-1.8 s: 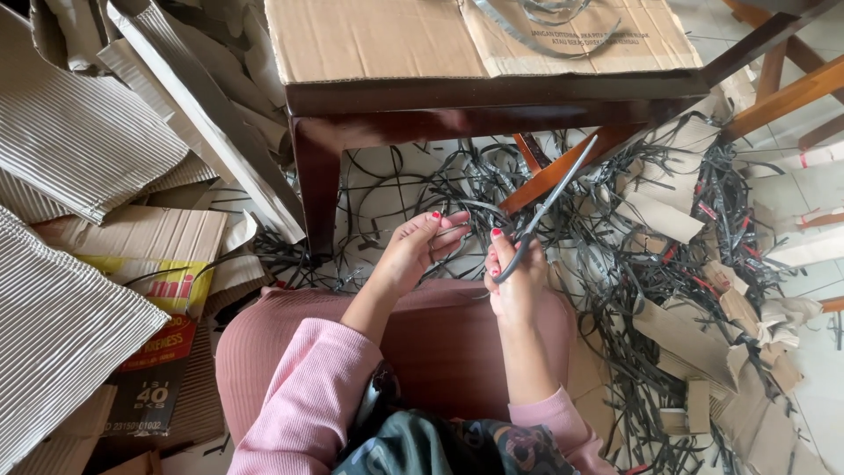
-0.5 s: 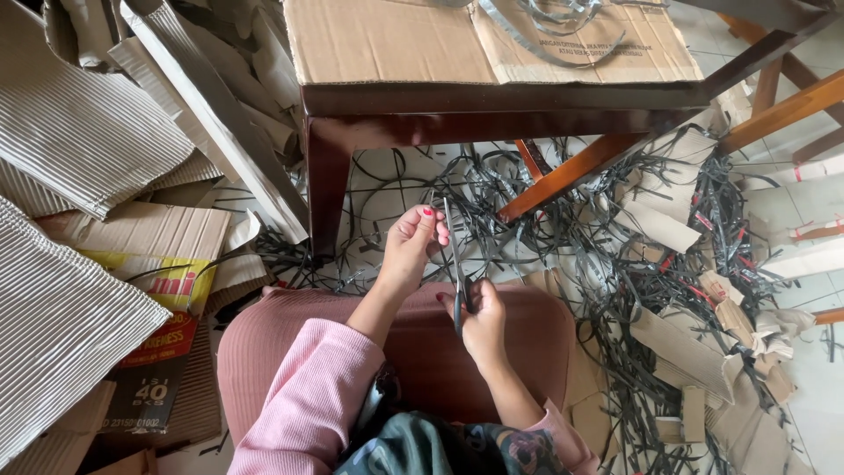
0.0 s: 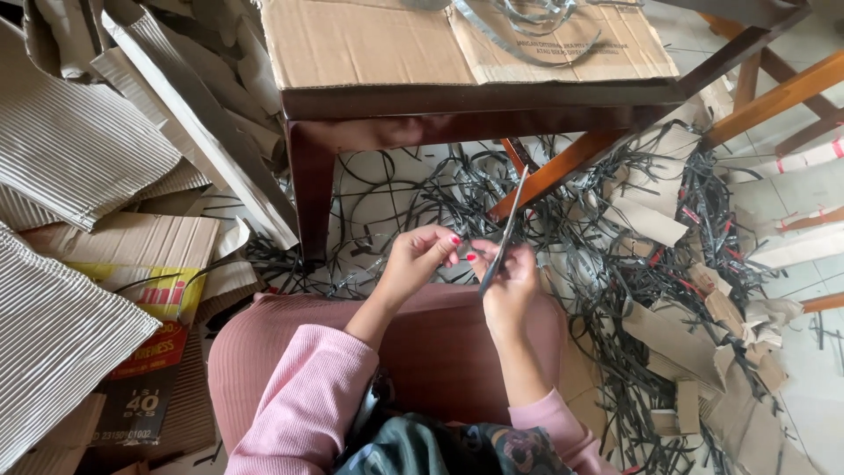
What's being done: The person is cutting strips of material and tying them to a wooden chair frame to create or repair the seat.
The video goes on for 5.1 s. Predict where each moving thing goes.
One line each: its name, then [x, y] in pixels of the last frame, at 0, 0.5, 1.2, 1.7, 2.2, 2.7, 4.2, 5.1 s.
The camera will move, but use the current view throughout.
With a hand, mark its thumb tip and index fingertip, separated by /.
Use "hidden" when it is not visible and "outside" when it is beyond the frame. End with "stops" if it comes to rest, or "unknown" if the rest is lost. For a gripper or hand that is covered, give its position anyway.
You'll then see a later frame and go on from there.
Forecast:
black-handled scissors: [505, 237] [577, 203] [609, 199] [585, 217] [586, 230] [562, 222] [489, 302] [494, 303]
small bunch of thin dark strips: [462, 248] [478, 250] [459, 253] [447, 248] [447, 247] [438, 243] stops
left hand: [459, 233]/[462, 240] [464, 261]/[464, 270] [459, 252]/[461, 272] [453, 243]/[456, 262] [452, 243]/[459, 256] [442, 231]/[449, 240] [432, 225]/[444, 233] [441, 233]/[448, 248]
right hand: [462, 251]/[490, 249] [519, 216]/[545, 222] [563, 212]/[581, 222] [546, 224]/[563, 235] [549, 228]/[568, 240] [536, 229]/[549, 237] [511, 333]/[521, 322] [507, 334]/[506, 320]

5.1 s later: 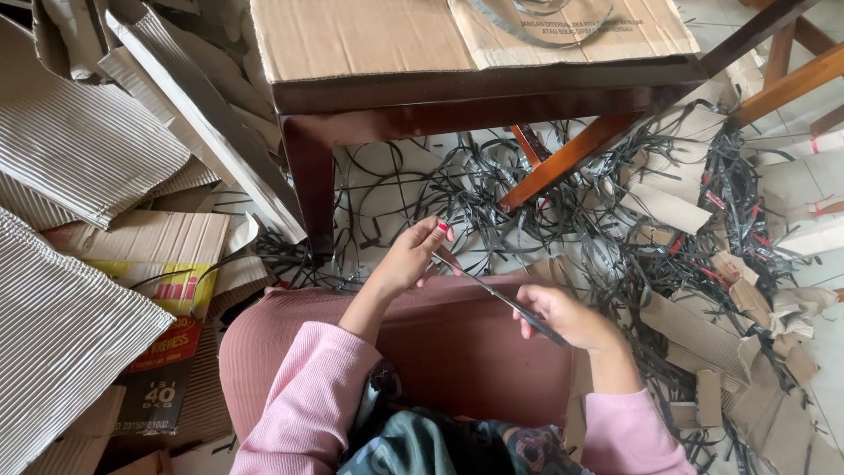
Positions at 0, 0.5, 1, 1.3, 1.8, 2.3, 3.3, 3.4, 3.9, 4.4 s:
black-handled scissors: [501, 296] [480, 296] [479, 246] [481, 245] [613, 179] [677, 153] [603, 225] [590, 228] [495, 246] [482, 303]
small bunch of thin dark strips: [442, 234] [455, 235] [454, 240] [458, 244] [481, 242] [477, 240] [434, 230] [433, 229] [439, 223] [428, 222]
left hand: [444, 224]/[452, 240] [458, 230]/[465, 246] [446, 225]/[457, 238] [453, 229]/[462, 240] [466, 239]/[471, 263] [461, 243]/[452, 267] [433, 221]/[439, 236] [434, 219]/[439, 235] [440, 215]/[452, 230] [429, 208]/[442, 217]
right hand: [515, 327]/[514, 313] [533, 323]/[492, 338] [454, 277]/[464, 266] [450, 272]/[454, 268] [551, 204]/[554, 208] [618, 170]/[622, 174] [571, 226]/[572, 236] [556, 233]/[558, 242] [464, 264]/[472, 263] [489, 355]/[512, 337]

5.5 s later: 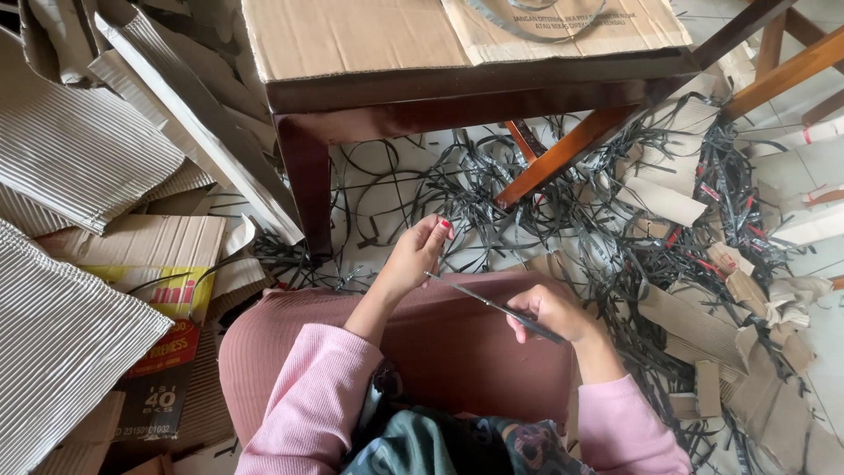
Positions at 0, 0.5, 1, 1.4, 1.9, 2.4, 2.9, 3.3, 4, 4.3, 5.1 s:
black-handled scissors: [498, 306] [494, 265] [459, 247] [480, 250] [464, 253] [464, 255] [522, 207] [642, 160] [605, 183] [575, 203] [483, 282]
small bunch of thin dark strips: [442, 231] [432, 221] [434, 227] [438, 234] [441, 233] [442, 234] [459, 246] [477, 240] [415, 213] [412, 197] [402, 199]
left hand: [443, 223]/[452, 238] [428, 213]/[440, 230] [428, 213]/[439, 226] [432, 215]/[443, 230] [435, 216]/[445, 227] [438, 219]/[451, 225] [452, 228]/[458, 243] [462, 246]/[453, 272] [414, 202]/[417, 211] [408, 192]/[417, 202] [399, 194]/[408, 203]
right hand: [502, 336]/[510, 337] [469, 293]/[475, 276] [428, 272]/[432, 269] [449, 277]/[450, 277] [431, 276]/[441, 264] [431, 272]/[440, 262] [476, 240]/[478, 237] [581, 183]/[586, 181] [577, 181]/[582, 182] [545, 206]/[547, 214] [494, 314]/[501, 307]

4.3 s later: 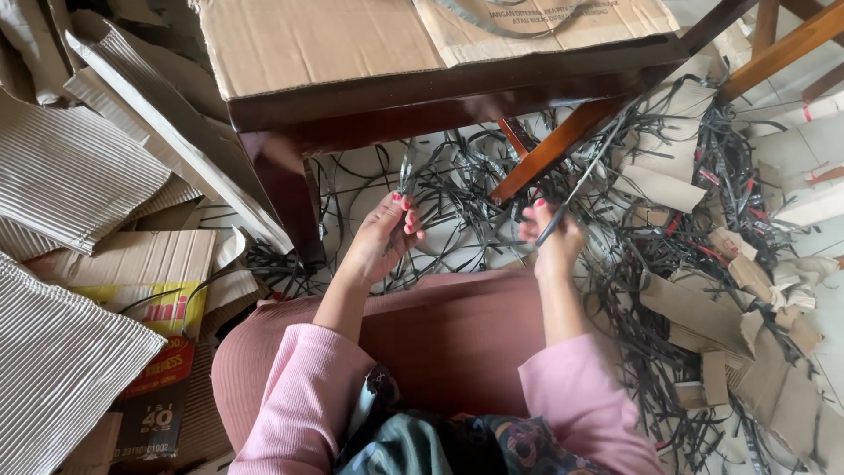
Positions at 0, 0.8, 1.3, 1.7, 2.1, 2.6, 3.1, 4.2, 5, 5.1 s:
black-handled scissors: [570, 198] [479, 283] [432, 251] [412, 259] [386, 267] [485, 223] [617, 253] hidden [642, 214] [659, 213]
small bunch of thin dark strips: [402, 201] [392, 203] [374, 205] [388, 197] [359, 189] [365, 189] [391, 204] [401, 196] [428, 232] [425, 229]
tangle of black strip offcuts: [459, 181] [459, 181] [459, 181] [459, 181] [459, 181] [501, 194] [605, 225] [583, 186] [630, 192] [662, 181]
left hand: [398, 196]/[408, 206] [389, 198]/[398, 208] [373, 202]/[369, 215] [381, 200]/[388, 219] [354, 187]/[364, 210] [359, 193]/[368, 213] [384, 203]/[390, 226] [396, 203]/[402, 226] [419, 244]/[418, 264] [414, 244]/[414, 264]
right hand: [539, 202]/[542, 210] [492, 316]/[499, 307] [444, 271]/[457, 268] [456, 251]/[459, 258] [390, 265]/[401, 268] [476, 265]/[475, 266] [606, 265]/[603, 276] [431, 183]/[436, 193] [633, 232]/[637, 242] [657, 215]/[655, 230]

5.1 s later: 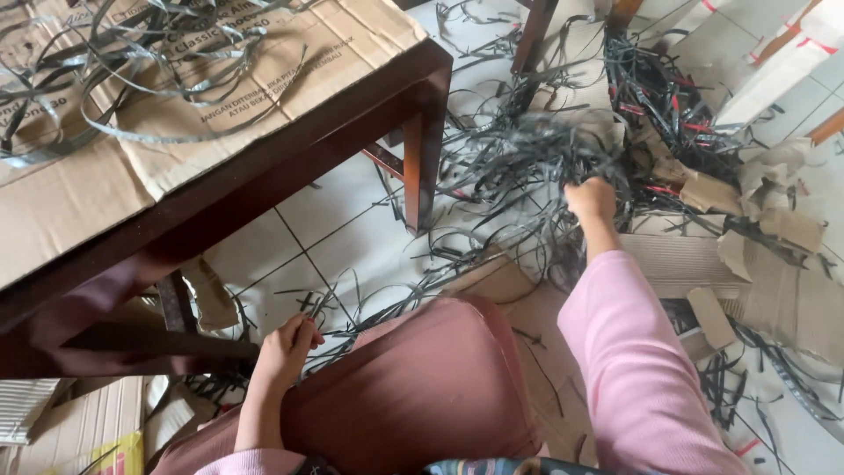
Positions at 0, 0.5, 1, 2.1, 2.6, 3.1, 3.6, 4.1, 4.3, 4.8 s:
black-handled scissors: [570, 181] [545, 214] [300, 316] [502, 262] [463, 261] [513, 241] [370, 298] [380, 307] [377, 310] [371, 317]
small bunch of thin dark strips: [316, 306] [302, 297] [229, 304] [261, 295] [265, 298] [279, 296] [270, 301] [296, 319] [296, 323] [311, 256]
tangle of black strip offcuts: [547, 156] [550, 164] [532, 183] stops
left hand: [308, 327]/[318, 345] [292, 320]/[305, 337] [218, 317]/[243, 323] [249, 311]/[267, 321] [253, 312]/[270, 324] [267, 313]/[280, 325] [256, 319]/[274, 326] [281, 335]/[286, 343] [280, 338]/[289, 348] [294, 329]/[284, 304]
right hand: [568, 185]/[574, 199] [563, 237]/[574, 253] [335, 324]/[351, 323] [511, 267]/[524, 277] [462, 261]/[479, 258] [515, 240]/[535, 255] [391, 305]/[404, 300] [399, 310]/[407, 301] [326, 336]/[335, 331] [304, 267]/[310, 283]

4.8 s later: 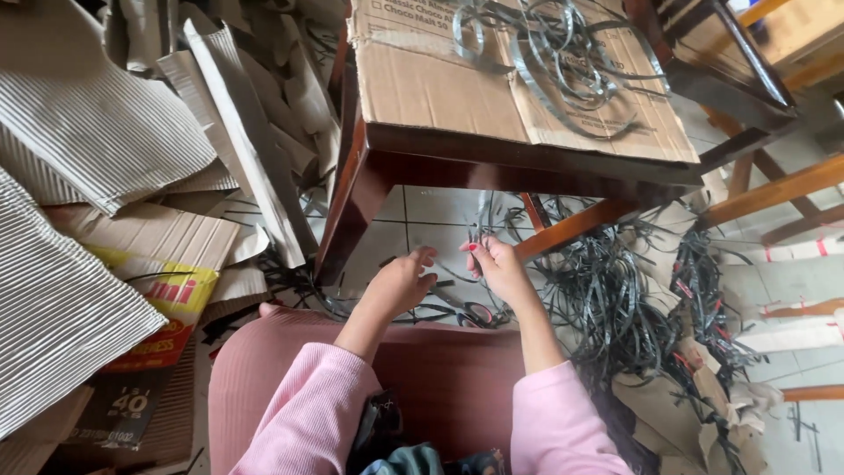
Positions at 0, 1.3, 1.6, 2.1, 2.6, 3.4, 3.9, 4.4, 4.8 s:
small bunch of thin dark strips: [477, 235] [480, 242] [479, 232] [441, 234] stops
long shiny grey strip: hidden [347, 321] [330, 313] [363, 299] [413, 306] [339, 313] [391, 369] [471, 371] [556, 340]
left hand: [431, 279]/[433, 255] [438, 326]/[441, 315] [368, 331]/[354, 306] [406, 303]/[404, 306] [414, 312]/[406, 309] [219, 297]/[227, 295] [340, 383]/[365, 381] [415, 380]/[434, 363] [290, 301]/[281, 280]
right hand: [475, 240]/[467, 254] [482, 242]/[469, 246] [476, 237]/[472, 231] [454, 287]/[440, 263] [422, 302]/[412, 302] [406, 318]/[408, 328] [387, 347]/[374, 293] [466, 354]/[465, 376] [538, 323]/[529, 308]

